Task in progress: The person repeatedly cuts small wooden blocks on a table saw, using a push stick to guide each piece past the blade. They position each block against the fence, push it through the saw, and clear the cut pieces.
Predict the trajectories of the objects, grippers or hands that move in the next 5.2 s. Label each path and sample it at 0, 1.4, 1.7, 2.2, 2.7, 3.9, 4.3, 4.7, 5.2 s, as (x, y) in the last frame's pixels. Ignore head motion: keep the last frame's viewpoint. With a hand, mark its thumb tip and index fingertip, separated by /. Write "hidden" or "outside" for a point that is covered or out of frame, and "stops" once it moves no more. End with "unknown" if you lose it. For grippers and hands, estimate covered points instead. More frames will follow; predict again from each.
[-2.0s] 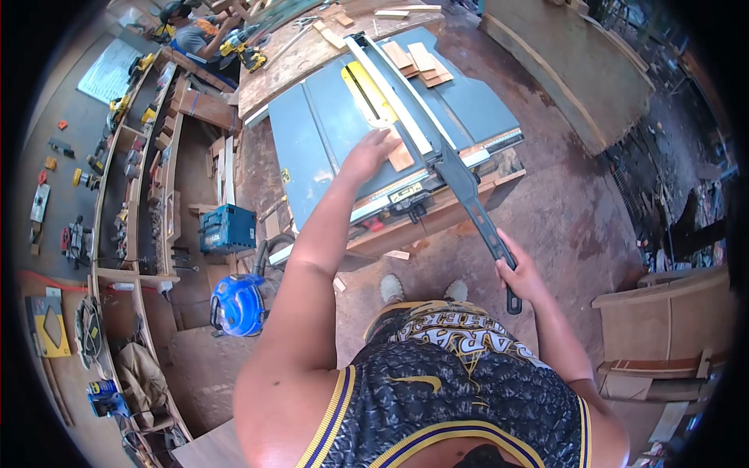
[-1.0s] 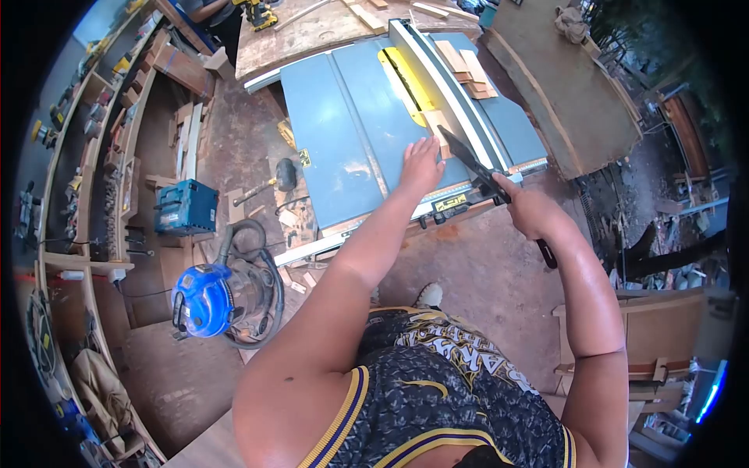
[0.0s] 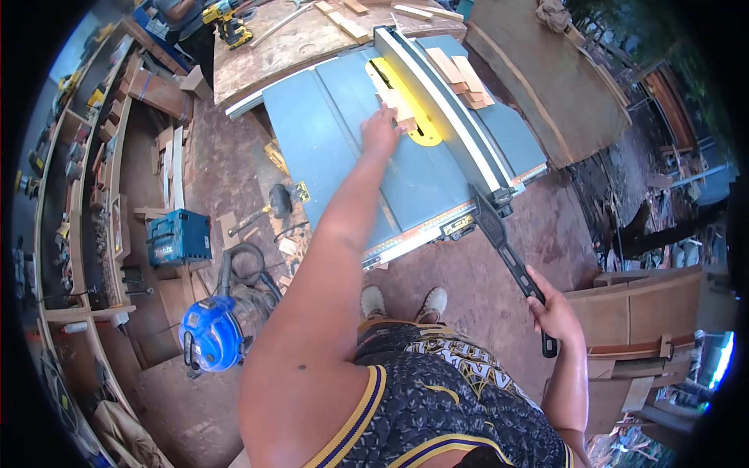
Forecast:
black plastic push stick: (508, 255) (504, 159) stops
small wooden block: (398, 110) (395, 141) (401, 115) (402, 110) (403, 113) (404, 111) (402, 109) (398, 109) (448, 160)
left hand: (402, 129)/(393, 109) (397, 163)/(387, 140) (403, 137)/(391, 115) (403, 132)/(394, 111) (403, 131)/(393, 110) (403, 131)/(393, 110) (402, 130)/(392, 110) (400, 131)/(392, 110) (448, 188)/(445, 164)
right hand: (530, 302)/(530, 268) (451, 244)/(451, 244) (445, 234)/(439, 234) (433, 239)/(433, 235) (423, 250)/(423, 245) (413, 251)/(417, 246) (414, 250)/(418, 247) (415, 249)/(422, 243) (524, 249)/(523, 249)

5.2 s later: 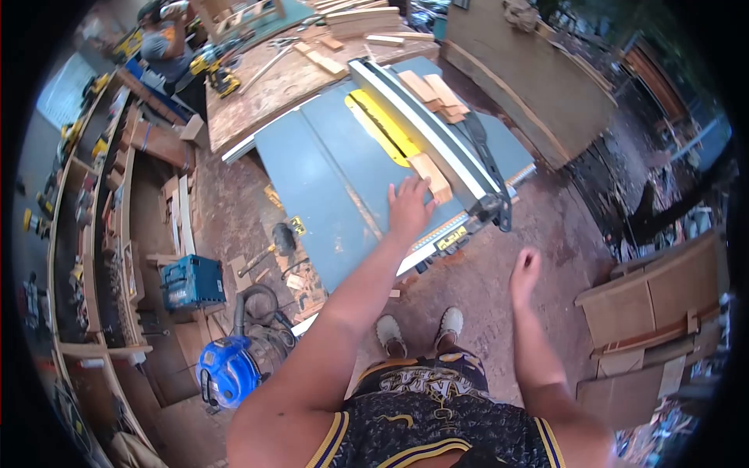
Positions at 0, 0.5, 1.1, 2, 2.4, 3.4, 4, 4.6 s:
black plastic push stick: (491, 167) (497, 167) (500, 214) (492, 218) (495, 224) (468, 193) (443, 166) (415, 134)
small wooden block: (431, 177) (412, 174) (423, 172) (426, 170) (429, 174) (414, 155) (397, 136) (375, 113)
left hand: (436, 204)/(429, 181) (435, 197)/(422, 177) (437, 199)/(426, 182) (439, 204)/(425, 179) (445, 277)/(445, 275) (384, 270)/(386, 268) (387, 266)/(390, 264) (387, 268)/(392, 262)
right hand: (522, 251)/(522, 252) (510, 197)/(512, 192) (552, 243)/(525, 216) (529, 249)/(510, 219) (542, 256)/(514, 221) (518, 230)/(483, 190) (489, 196)/(456, 164) (448, 150)/(419, 128)

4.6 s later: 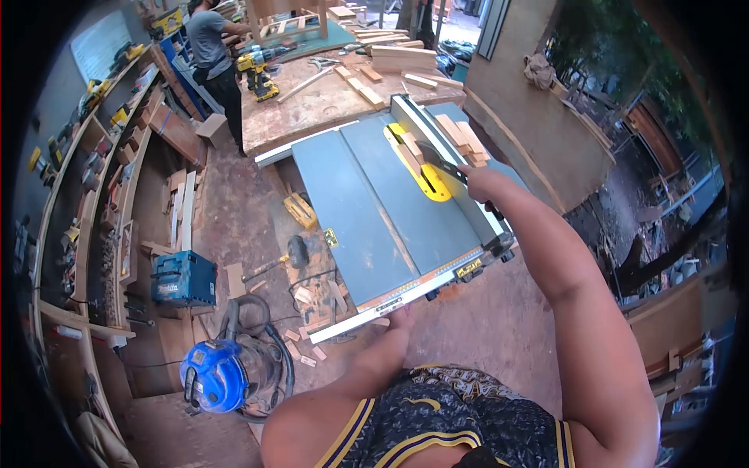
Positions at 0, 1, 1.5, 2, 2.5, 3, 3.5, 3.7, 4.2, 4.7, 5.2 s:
black plastic push stick: (454, 172) (451, 106) (427, 71) (452, 123) (480, 202) (434, 270) (528, 224) (529, 220) (541, 215) (542, 211) (547, 212)
small wooden block: (412, 147) (363, 80) (363, 80) (363, 80) (363, 80) (363, 80) (363, 80) (363, 80) hidden hidden hidden
thin wooden offcut: hidden (434, 201) (434, 201) (434, 201) (434, 201) (328, 232) hidden hidden hidden hidden hidden
wide pale wooden block: (470, 138) (470, 138) (470, 138) (470, 138) (470, 138) (470, 138) (470, 138) (470, 138) (470, 138) (497, 164) (503, 191)
left hand: (398, 292)/(402, 287) (354, 365)/(354, 358) (349, 372)/(346, 366) (372, 401)/(366, 396) (345, 366)/(342, 358) (389, 365)/(391, 357) (511, 213)/(506, 209) (502, 162)/(497, 141) (484, 151)/(481, 142) (510, 178)/(509, 165) (508, 168)/(495, 155)
right hand: (486, 189)/(461, 168) (474, 118)/(456, 102) (412, 83)/(410, 82) (397, 66)/(394, 68) (534, 234)/(516, 212) (481, 309)/(471, 283) (543, 241)/(537, 233) (546, 238)/(541, 233) (555, 242)/(551, 233) stops

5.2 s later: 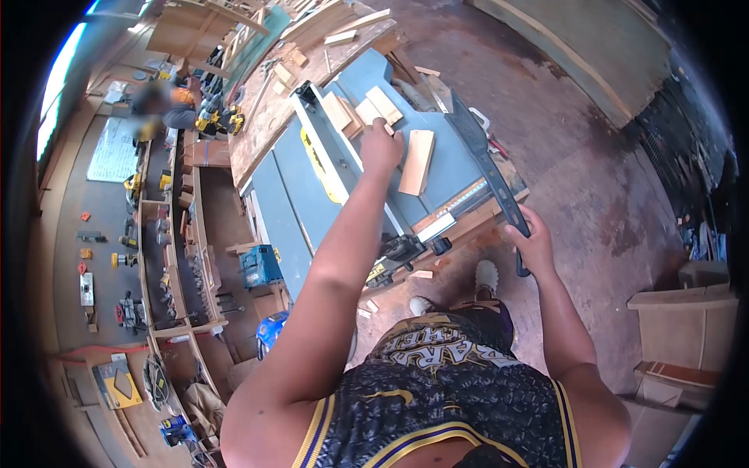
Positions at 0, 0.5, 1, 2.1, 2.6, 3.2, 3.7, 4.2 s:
black plastic push stick: (494, 179) (508, 184) (461, 158) (481, 179) (461, 149) (481, 167) (496, 178) (481, 172)
small wooden block: (372, 116) (352, 143) (293, 246) (343, 229) hidden hidden hidden hidden
reddish wooden block: (336, 111) (336, 111) (336, 111) (336, 113) (367, 116) (378, 143) stops
reddish wooden block: hidden hidden hidden (337, 119) (370, 120) (391, 163) stops
small pale wooden block: hidden hidden (352, 116) (352, 116) (352, 116) (351, 104) (344, 95) (357, 105)
left hand: (407, 131)/(388, 120) (348, 170)/(340, 177) (302, 266)/(300, 267) (349, 117)/(336, 98) (378, 136)/(360, 106) (362, 107)/(344, 105) (353, 95)/(325, 83) (369, 111)/(344, 98)
right hand: (508, 228)/(515, 208) (521, 239)/(528, 218) (485, 209)/(489, 187) (503, 233)/(508, 211) (490, 202)/(493, 178) (499, 220)/(504, 198) (511, 236)/(516, 213) (500, 227)/(506, 204)

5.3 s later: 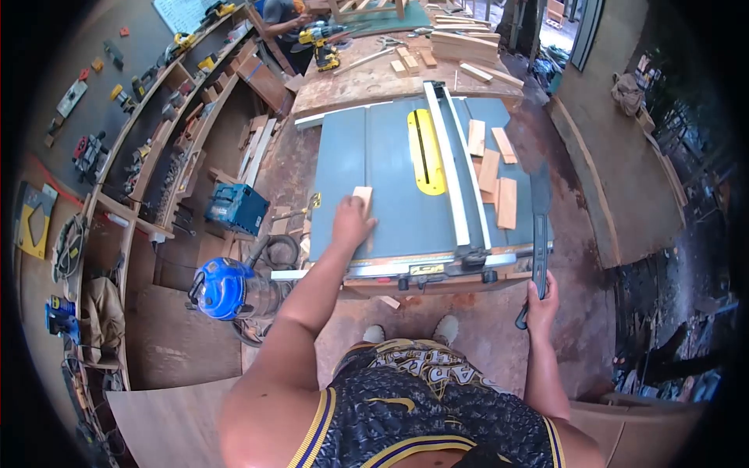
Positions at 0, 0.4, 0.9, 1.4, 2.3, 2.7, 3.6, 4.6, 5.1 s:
black plastic push stick: (540, 240) (498, 292) (472, 307) (452, 268) (446, 283) (445, 288) (442, 290) (433, 231) (425, 207)
small wooden block: (362, 201) (405, 219) (442, 213) (436, 215) (424, 222) (426, 227) (426, 224) (427, 183) (424, 166)
left hand: (369, 216)/(359, 201) (393, 209)/(396, 202) (430, 223)/(427, 202) (433, 233)/(427, 205) (383, 281)/(385, 277) (378, 270)/(379, 265) (377, 270)/(380, 266) (360, 312)/(363, 306) (352, 310)/(352, 309)
right hand: (531, 283)/(542, 270) (477, 338)/(496, 326) (481, 366)/(495, 344) (472, 323)/(468, 287) (465, 321)/(461, 282) (470, 335)/(462, 284) (465, 335)/(457, 286) (454, 270)/(442, 225) (450, 247)/(439, 203)

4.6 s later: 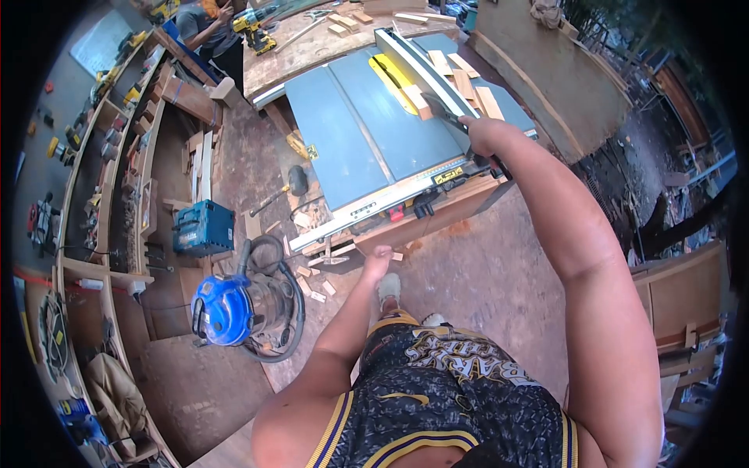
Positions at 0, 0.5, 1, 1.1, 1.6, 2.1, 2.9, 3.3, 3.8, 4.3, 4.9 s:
black plastic push stick: (456, 123) (442, 105) (432, 90) (429, 85) (413, 63) (370, 16) (532, 122) (513, 138) (539, 136) (558, 162) (512, 144)
small wooden block: (419, 102) (410, 91) (403, 82) (401, 78) (387, 64) (358, 35) stops
reddish wooden block: (463, 84) (463, 84) (463, 84) (463, 84) (463, 84) (463, 84) (463, 84) (463, 84) (463, 84) (480, 87) (384, 122)
thin wooden offcut: hidden hidden hidden hidden (414, 119) (414, 119) (414, 119) (394, 128) hidden hidden hidden
left hand: (390, 254)/(389, 248) (379, 258)/(377, 258) (384, 215)/(396, 225) (386, 213)/(400, 218) (394, 229)/(402, 234) (328, 283)/(331, 287) (481, 167)/(472, 173) (431, 146)/(423, 130) (480, 132)/(478, 123) (499, 108)/(489, 95) (400, 133)/(389, 125)
right hand: (491, 146)/(460, 119) (480, 127)/(450, 102) (464, 105)/(439, 89) (460, 98)/(435, 84) (438, 69)/(415, 60) (386, 28)/(376, 15) (540, 155)/(539, 145) (546, 180)/(540, 164) (554, 168)/(550, 159) (564, 195)/(562, 185) (524, 187)/(522, 175)

